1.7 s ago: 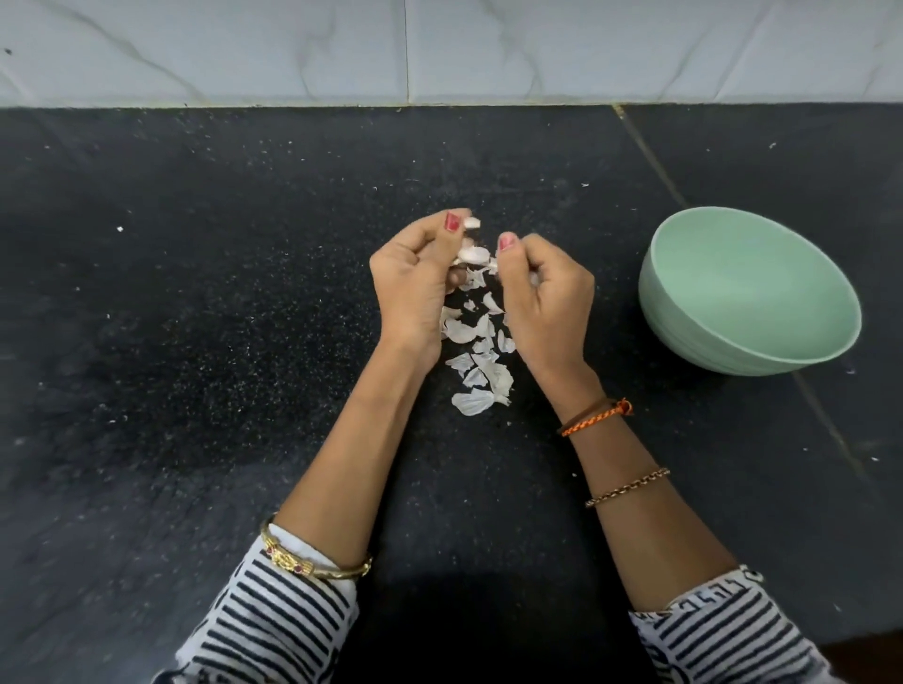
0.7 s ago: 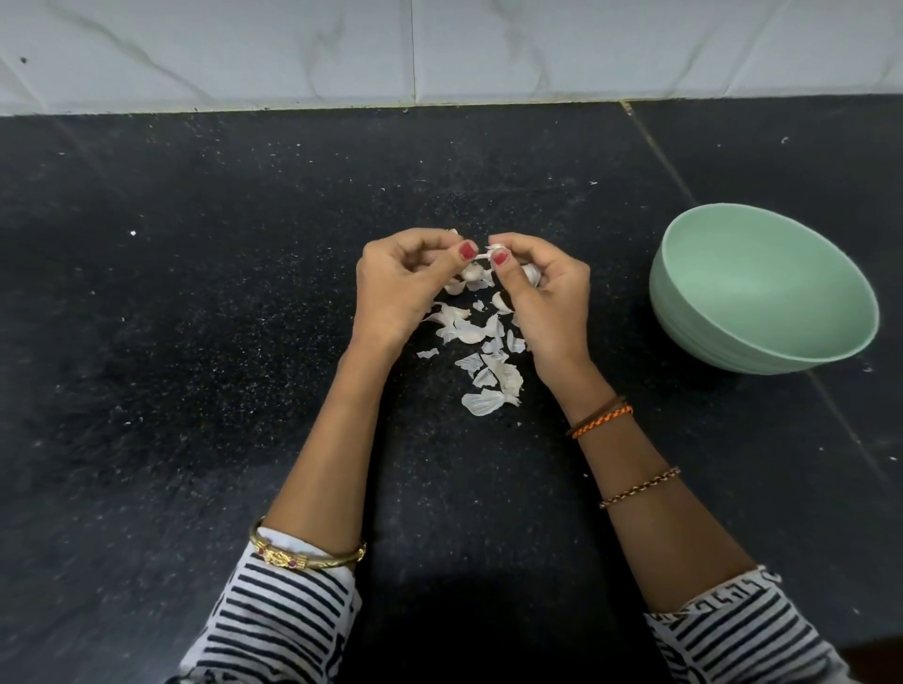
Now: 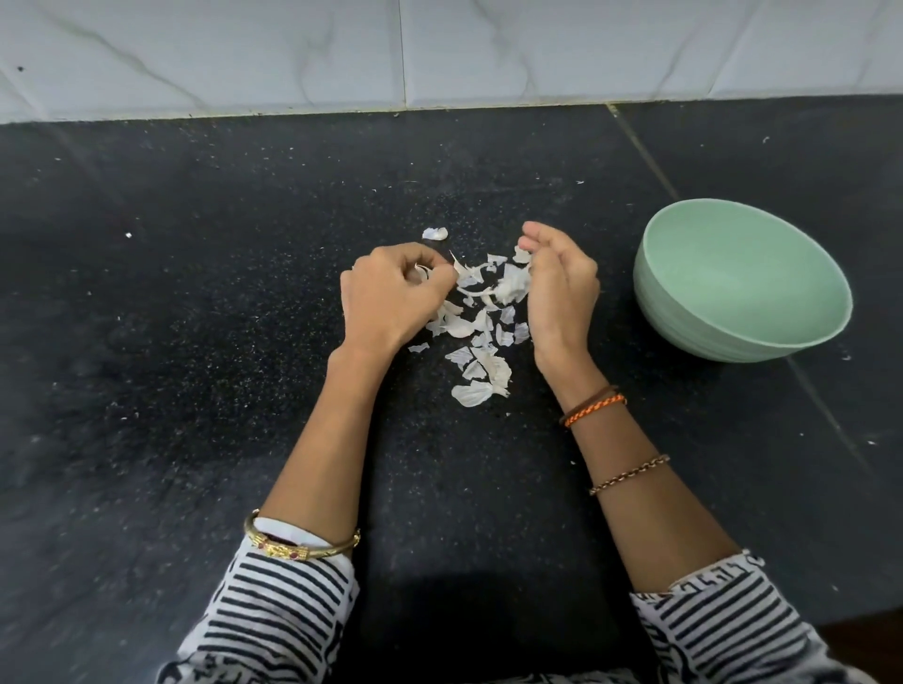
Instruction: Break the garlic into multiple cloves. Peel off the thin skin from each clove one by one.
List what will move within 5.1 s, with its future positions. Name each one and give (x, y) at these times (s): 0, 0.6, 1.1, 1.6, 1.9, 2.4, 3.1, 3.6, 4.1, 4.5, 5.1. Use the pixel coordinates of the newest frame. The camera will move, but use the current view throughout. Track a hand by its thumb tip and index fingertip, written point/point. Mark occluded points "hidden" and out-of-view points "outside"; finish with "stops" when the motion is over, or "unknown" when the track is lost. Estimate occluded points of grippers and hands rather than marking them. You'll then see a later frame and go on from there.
small garlic clove: hidden hidden hidden hidden hidden hidden hidden hidden (414, 288) (416, 283) (475, 257)
partial garlic bulb: (420, 272) (470, 251) (471, 249) (459, 248) (436, 241) (438, 255) hidden hidden hidden hidden hidden
left hand: (443, 265)/(450, 278) (466, 230)/(477, 249) (464, 226)/(474, 245) (449, 229)/(465, 253) (426, 213)/(430, 256) (437, 224)/(437, 255) (366, 213)/(379, 231) (390, 263)/(412, 258) (378, 299)/(388, 257) (404, 287)/(400, 230) (460, 266)/(472, 244)
right hand: (539, 250)/(525, 221) (471, 257)/(476, 230) (478, 235)/(473, 244) (500, 218)/(489, 242) (476, 235)/(461, 234) (446, 249)/(439, 262) (479, 256)/(469, 273) (474, 273)/(454, 262) (405, 282)/(392, 267) (404, 279)/(398, 270) (490, 248)/(478, 249)

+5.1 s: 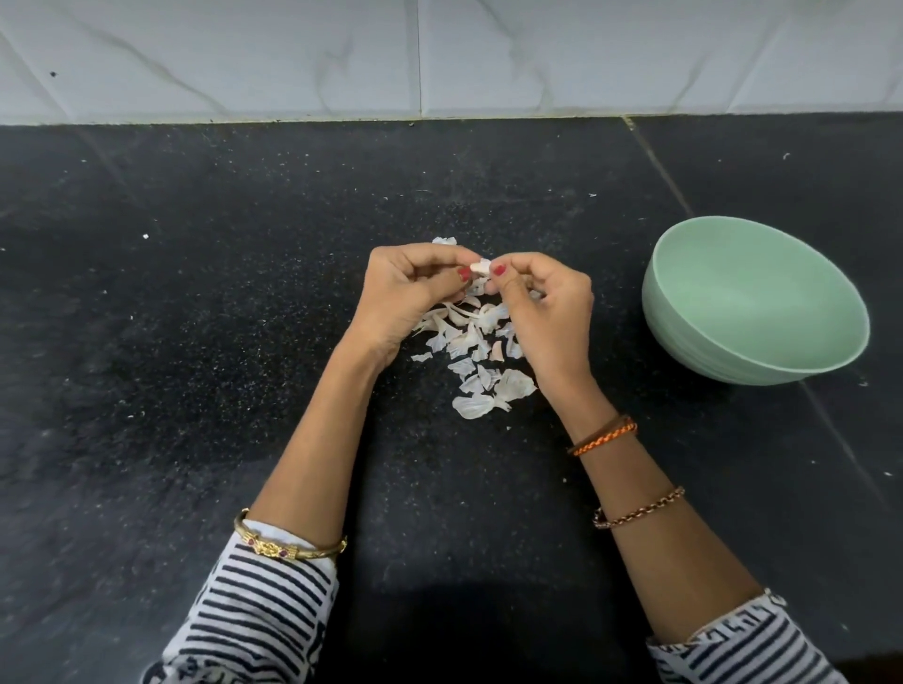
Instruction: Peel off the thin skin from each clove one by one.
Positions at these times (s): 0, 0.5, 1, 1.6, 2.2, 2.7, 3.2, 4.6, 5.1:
small garlic clove: (481, 268) (481, 276) (480, 266) (450, 246) (484, 267) (499, 252) (494, 261) (476, 257) (517, 240)
left hand: (466, 276)/(479, 255) (466, 280)/(476, 271) (474, 278)/(475, 268) (437, 260)/(458, 261) (475, 246)/(481, 254) (485, 245)/(495, 267) (481, 256)/(494, 250) (479, 260)/(479, 256) (491, 276)/(484, 237)
right hand: (497, 259)/(484, 261) (481, 269)/(483, 258) (490, 267)/(487, 250) (516, 251)/(506, 234) (483, 274)/(478, 262) (505, 260)/(493, 258) (505, 259)/(498, 251) (487, 257)/(476, 249) (526, 244)/(500, 252)

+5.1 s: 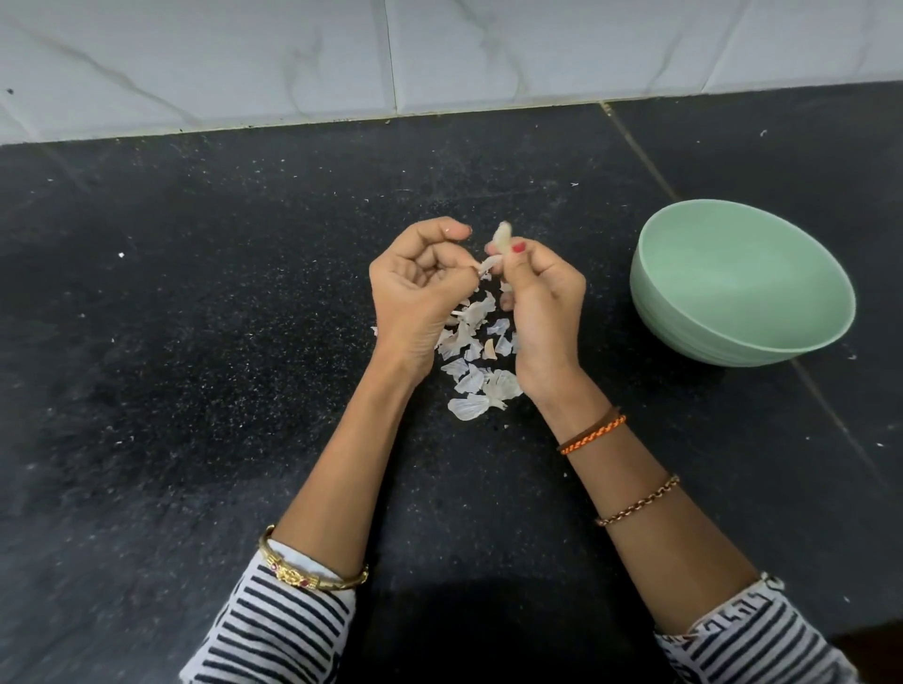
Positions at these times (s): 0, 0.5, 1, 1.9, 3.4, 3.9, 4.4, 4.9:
small garlic clove: (502, 237) (480, 257) (475, 266) (478, 263) (489, 289) (488, 283) (461, 285) (472, 266)
left hand: (478, 275)/(469, 237) (465, 255)/(475, 251) (464, 269)/(475, 264) (463, 262)/(469, 249) (474, 297)/(482, 294) (475, 289)/(483, 285) (444, 267)/(458, 275) (448, 258)/(445, 285)
right hand: (511, 241)/(486, 251) (504, 250)/(491, 251) (495, 253)/(489, 260) (491, 256)/(479, 255) (497, 261)/(484, 268) (498, 254)/(482, 271) (463, 289)/(460, 285) (483, 269)/(477, 261)

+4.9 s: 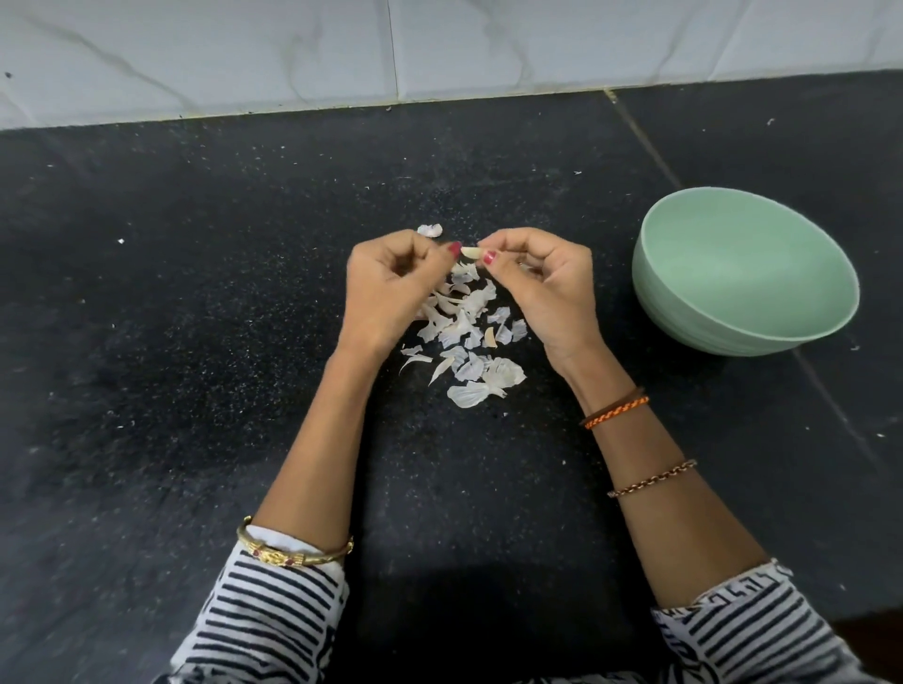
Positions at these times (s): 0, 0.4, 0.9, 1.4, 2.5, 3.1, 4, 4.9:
small garlic clove: (473, 252) (479, 261) (474, 269) (485, 236) (463, 261) (476, 243) (467, 248) (496, 236)
left hand: (449, 244)/(445, 271) (462, 260)/(474, 253) (463, 278)/(466, 278) (455, 260)/(464, 274) (456, 236)/(461, 268) (463, 233)/(470, 237) (460, 254)/(464, 233) (462, 240)/(476, 244)
right hand: (484, 257)/(478, 248) (490, 255)/(480, 246) (496, 253)/(485, 255) (484, 246)/(479, 241) (481, 240)/(491, 226) (491, 240)/(497, 229) (476, 258)/(466, 237) (502, 241)/(494, 235)

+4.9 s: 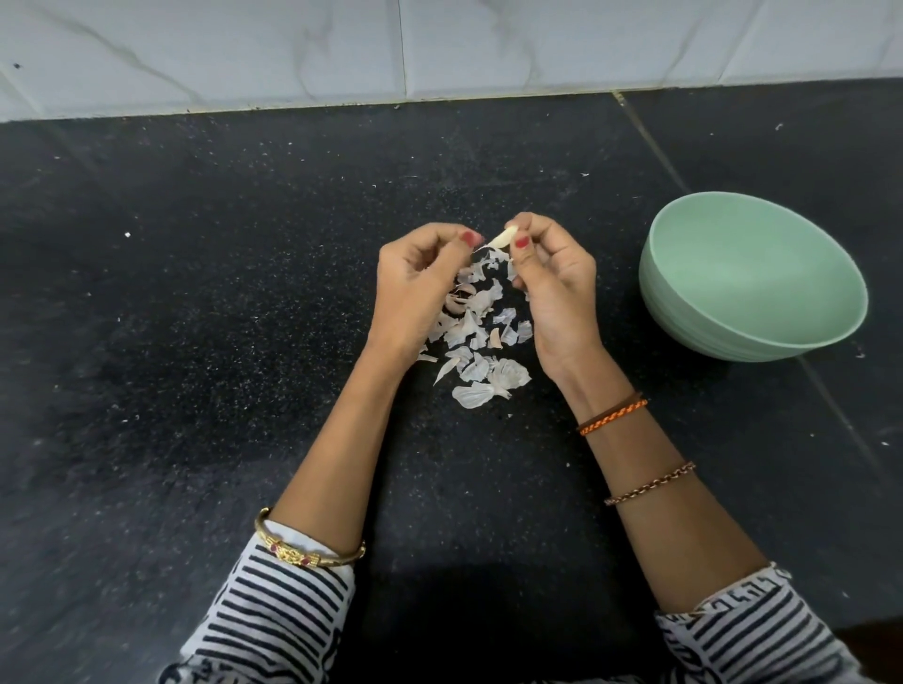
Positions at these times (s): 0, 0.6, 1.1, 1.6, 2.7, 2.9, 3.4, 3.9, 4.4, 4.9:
small garlic clove: (504, 237) (495, 251) (491, 247) (487, 251) (496, 246) (499, 245) (506, 245) (495, 255) stops
left hand: (470, 241)/(484, 244) (480, 244)/(484, 258) (473, 225)/(492, 254) (468, 227)/(472, 272) (483, 242)/(487, 247) (469, 230)/(478, 246) (489, 248)/(499, 233) (480, 255)/(485, 262) (502, 256)/(497, 249) (503, 263)/(494, 254)
right hand: (510, 242)/(502, 236) (499, 240)/(496, 233) (494, 243)/(500, 222) (493, 254)/(492, 238) (494, 246)/(506, 218) (507, 243)/(517, 216) (508, 250)/(517, 217) (499, 252)/(503, 231) (502, 253)/(505, 229) (501, 256)/(502, 238)

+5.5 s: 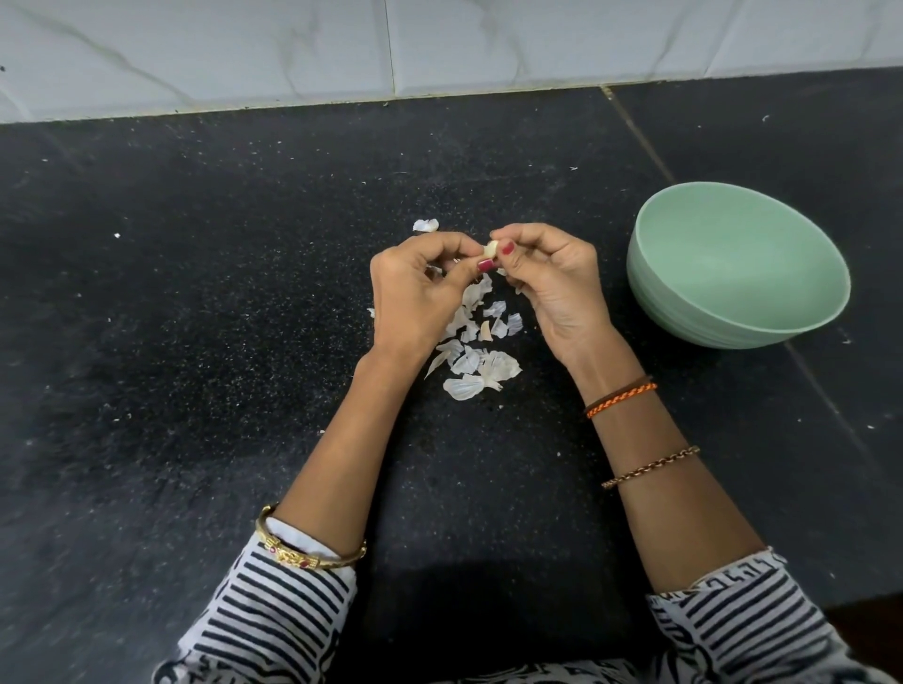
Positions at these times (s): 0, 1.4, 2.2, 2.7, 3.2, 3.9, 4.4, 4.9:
small garlic clove: (491, 248) (490, 243) (482, 234) (490, 245) (528, 262) (564, 301) (644, 388) (661, 412)
left hand: (486, 253)/(484, 240) (480, 243)/(475, 256) (466, 231)/(468, 270) (458, 228)/(438, 285) (449, 266)/(465, 249) (469, 267)/(482, 244) (483, 316)/(512, 290) (421, 325)/(464, 285)
right hand: (491, 248)/(492, 237) (496, 238)/(493, 236) (530, 205)/(512, 254) (503, 225)/(484, 241) (537, 222)/(512, 262) (568, 290)/(563, 292) (640, 383)/(640, 358) (599, 405)/(554, 322)

